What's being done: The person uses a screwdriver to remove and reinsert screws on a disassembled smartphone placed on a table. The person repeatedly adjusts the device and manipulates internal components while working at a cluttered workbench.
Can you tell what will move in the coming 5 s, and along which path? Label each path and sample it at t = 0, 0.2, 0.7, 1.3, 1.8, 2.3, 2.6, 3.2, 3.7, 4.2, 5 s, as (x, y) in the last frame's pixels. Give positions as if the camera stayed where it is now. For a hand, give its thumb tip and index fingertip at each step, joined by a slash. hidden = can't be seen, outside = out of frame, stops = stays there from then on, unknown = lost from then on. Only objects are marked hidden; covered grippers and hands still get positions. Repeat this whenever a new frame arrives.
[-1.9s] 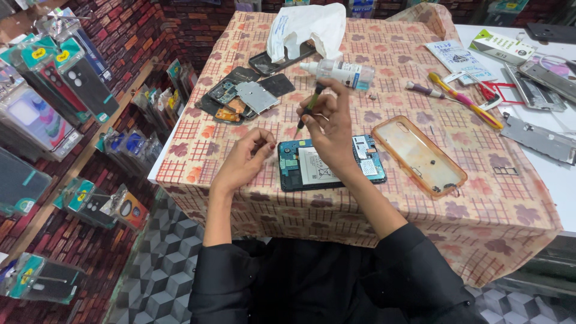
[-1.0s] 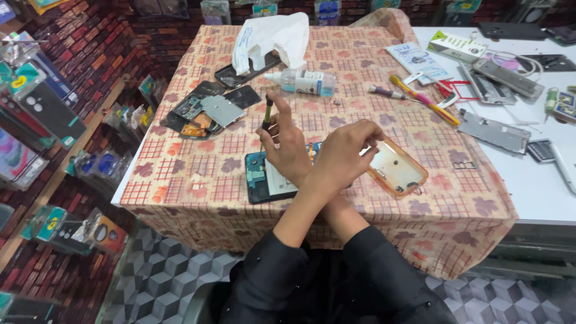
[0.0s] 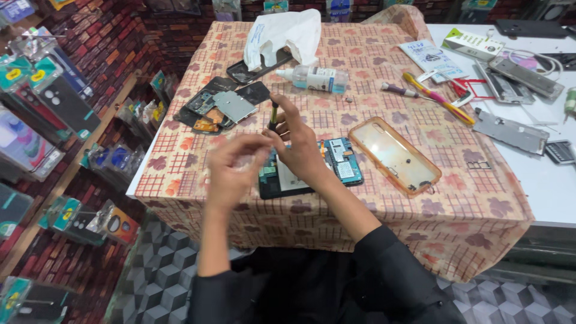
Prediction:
black and green precision screwdriver: (273, 121) (266, 129) (261, 139) (259, 141) (258, 139) (256, 142) (258, 139) (264, 135) (261, 138) (262, 135) (260, 132)
left hand: (268, 150)/(269, 141) (252, 172)/(258, 155) (253, 175)/(258, 160) (253, 173)/(258, 163) (259, 177)/(255, 171) stops
right hand: (266, 133)/(277, 95) (259, 143)/(272, 100) (259, 153)/(263, 113) (258, 158)/(257, 116) (259, 154)/(260, 116) (255, 165)/(255, 117) (255, 161)/(258, 113) (261, 148)/(265, 106) (263, 151)/(264, 112) (261, 149)/(266, 110) (262, 149)/(264, 101)

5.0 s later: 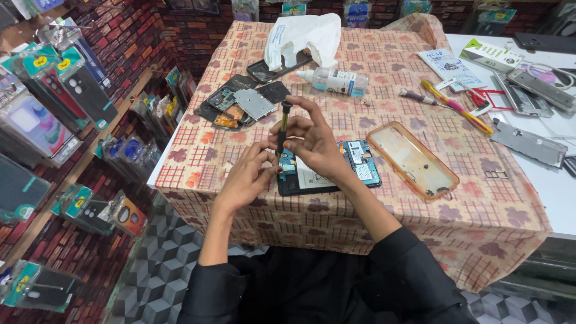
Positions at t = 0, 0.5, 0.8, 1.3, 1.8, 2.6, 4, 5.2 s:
black and green precision screwdriver: (283, 129) (348, 109) (425, 107) (440, 116) (427, 126) (424, 128) (425, 127) (389, 106)
left hand: (277, 171)/(274, 164) (317, 149)/(311, 145) (388, 144)/(384, 139) (393, 155)/(398, 153) (344, 153)/(342, 146) (342, 159)/(344, 145) (351, 161)/(349, 148) (352, 161)/(344, 141)
right hand: (284, 146)/(288, 99) (338, 124)/(377, 78) (416, 119)/(465, 74) (429, 127)/(473, 88) (418, 136)/(443, 96) (416, 135)/(443, 97) (415, 134)/(444, 97) (379, 113)/(408, 78)

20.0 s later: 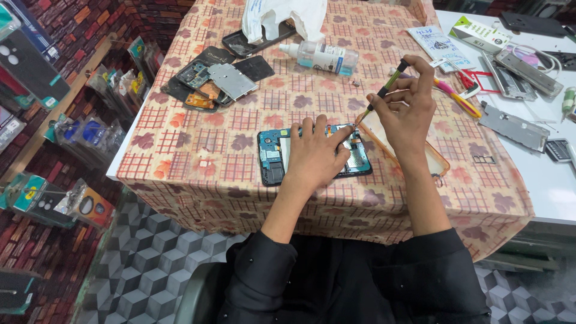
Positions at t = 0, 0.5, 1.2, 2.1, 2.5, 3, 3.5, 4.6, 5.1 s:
black and green precision screwdriver: (382, 92) (381, 92) (373, 95) (367, 96) (370, 95) (397, 94) (392, 95) (394, 123) (396, 122)
left hand: (341, 148)/(348, 128) (341, 149)/(348, 129) (342, 148)/(349, 128) (340, 148)/(349, 128) (347, 147)/(351, 132) (349, 151)/(350, 138) (350, 153)/(348, 140) (354, 160)/(351, 150) (355, 161)/(352, 144)
right hand: (370, 97)/(405, 60) (371, 97)/(405, 60) (365, 102)/(390, 65) (360, 107)/(382, 67) (357, 106)/(389, 65) (381, 98)/(419, 64) (377, 100)/(412, 64) (379, 127)/(430, 93) (378, 127)/(431, 96)

